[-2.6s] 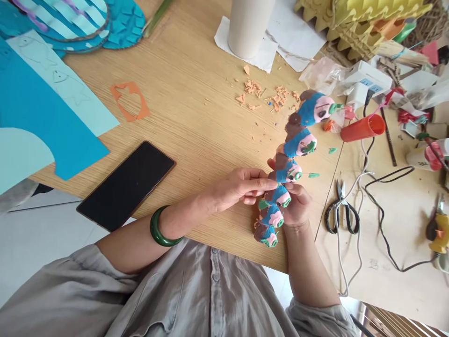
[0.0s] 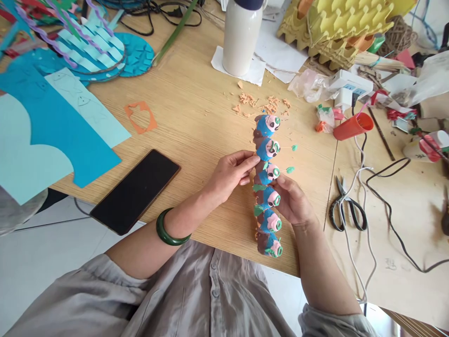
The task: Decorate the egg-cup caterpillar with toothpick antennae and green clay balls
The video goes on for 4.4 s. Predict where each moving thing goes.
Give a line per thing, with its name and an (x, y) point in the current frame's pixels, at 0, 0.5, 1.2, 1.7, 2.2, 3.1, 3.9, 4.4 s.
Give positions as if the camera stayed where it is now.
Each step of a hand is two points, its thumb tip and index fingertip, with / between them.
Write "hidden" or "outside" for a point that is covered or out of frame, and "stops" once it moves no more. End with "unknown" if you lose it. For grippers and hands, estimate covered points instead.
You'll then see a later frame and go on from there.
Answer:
left hand: (264, 158)/(260, 163) (248, 160)/(255, 148) (259, 166)/(264, 166) (255, 150)/(249, 159) (276, 170)/(281, 175) (276, 178)/(278, 175) (250, 158)/(254, 154) (244, 159)/(250, 150)
right hand: (275, 177)/(266, 177) (272, 172)/(269, 168) (272, 172)/(268, 171) (290, 175)/(286, 177) (267, 186)/(274, 180) (272, 184)/(272, 184) (291, 175)/(286, 180) (313, 167)/(313, 164)

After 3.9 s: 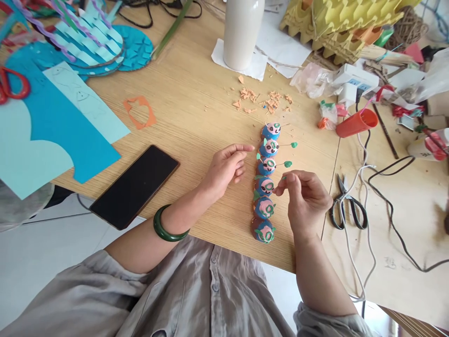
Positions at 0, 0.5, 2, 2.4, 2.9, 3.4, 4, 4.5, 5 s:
blue and pink egg-cup caterpillar: (266, 179) (266, 179) (275, 186) (275, 187) (273, 186) (273, 180) (264, 178) (268, 181) (270, 181)
small green clay piece: hidden (315, 164) (311, 156) (271, 154) hidden hidden hidden hidden hidden
left hand: (250, 155)/(254, 151) (244, 156)/(250, 146) (268, 158)/(270, 155) (267, 161)/(273, 154) (265, 164)/(273, 159) (265, 156)/(270, 148) (265, 152)/(270, 142) (265, 152)/(273, 148) (276, 149)/(276, 148)
right hand: (291, 172)/(286, 177) (314, 164)/(314, 161) (315, 156)/(315, 154) (275, 154)/(272, 156) (269, 157)/(268, 160) (324, 123)/(312, 129) (278, 174)/(270, 158) (280, 171)/(271, 159) (281, 171)/(275, 158)

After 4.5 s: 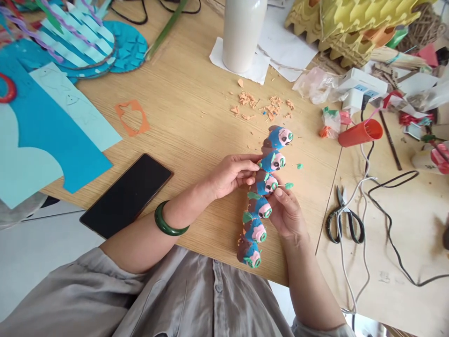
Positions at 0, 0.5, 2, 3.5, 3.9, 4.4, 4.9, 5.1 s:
blue and pink egg-cup caterpillar: (263, 196) (265, 197) (262, 199) (268, 199) (265, 199) (259, 188) (265, 185) (255, 177)
left hand: (261, 167)/(269, 161) (271, 166)/(272, 163) (273, 165)/(268, 170) (268, 170)/(265, 174) (269, 166)/(266, 169) (261, 156)/(260, 158) (250, 154)/(257, 149) (250, 156)/(256, 151)
right hand: (275, 187)/(267, 172) (276, 188)/(271, 171) (275, 190)/(269, 172) (280, 192)/(273, 173) (275, 190)/(270, 169) (266, 188)/(269, 169) (277, 185)/(272, 174) (280, 185)/(276, 174)

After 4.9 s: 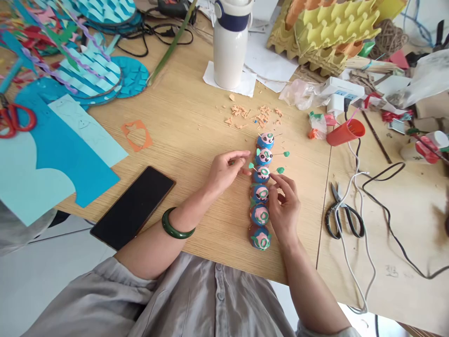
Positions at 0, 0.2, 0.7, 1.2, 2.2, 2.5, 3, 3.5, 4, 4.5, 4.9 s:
blue and pink egg-cup caterpillar: (261, 186) (251, 180) stops
black smartphone: (133, 208) (133, 208) (133, 208) (133, 208) (133, 208) (137, 206) (140, 203) (139, 201) (138, 197) (140, 193) (137, 198)
left hand: (245, 159)/(251, 154) (245, 161)/(251, 156) (242, 158)/(245, 152) (251, 163)/(260, 138) (246, 190)/(251, 186) (165, 215)/(130, 182) (153, 209)/(129, 182) (153, 208)/(125, 181) (154, 202)/(121, 173) (156, 197)/(127, 169) (187, 190)/(179, 164)
right hand: (272, 186)/(267, 175) (275, 186)/(271, 176) (272, 186)/(266, 181) (279, 186)/(278, 174) (274, 188)/(274, 181) (273, 187)/(272, 179) (269, 186)/(269, 179) stops

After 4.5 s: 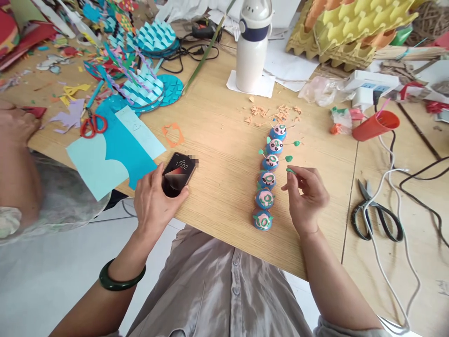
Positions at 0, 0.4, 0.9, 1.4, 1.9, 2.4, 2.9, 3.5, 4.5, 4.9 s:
left hand: (186, 185)/(166, 160) (212, 176)/(208, 154) (307, 174)/(296, 177) (296, 173)/(286, 180) (294, 170)/(285, 182) (293, 169)/(282, 179) (293, 170)/(280, 183) (289, 164)/(283, 173) (296, 171)/(294, 171) (297, 167)/(288, 178)

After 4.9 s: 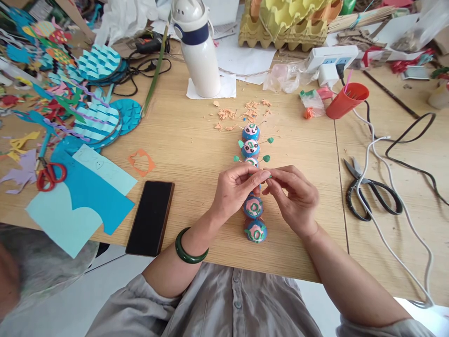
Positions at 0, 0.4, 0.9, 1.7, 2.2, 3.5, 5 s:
small green clay piece: (269, 175) (278, 167) (277, 168) (274, 168) hidden (275, 170) hidden
left hand: (271, 170)/(266, 182) (257, 166)/(263, 154) (252, 155)/(255, 157) (260, 162)/(262, 163) (252, 154)/(254, 171) (260, 165)/(265, 155) (260, 163)/(264, 162)
right hand: (267, 182)/(265, 173) (279, 167)/(276, 173) (273, 170)/(273, 165) (274, 168)/(273, 167) (273, 168)/(274, 174) (271, 169)/(274, 166) (275, 168)/(272, 170)

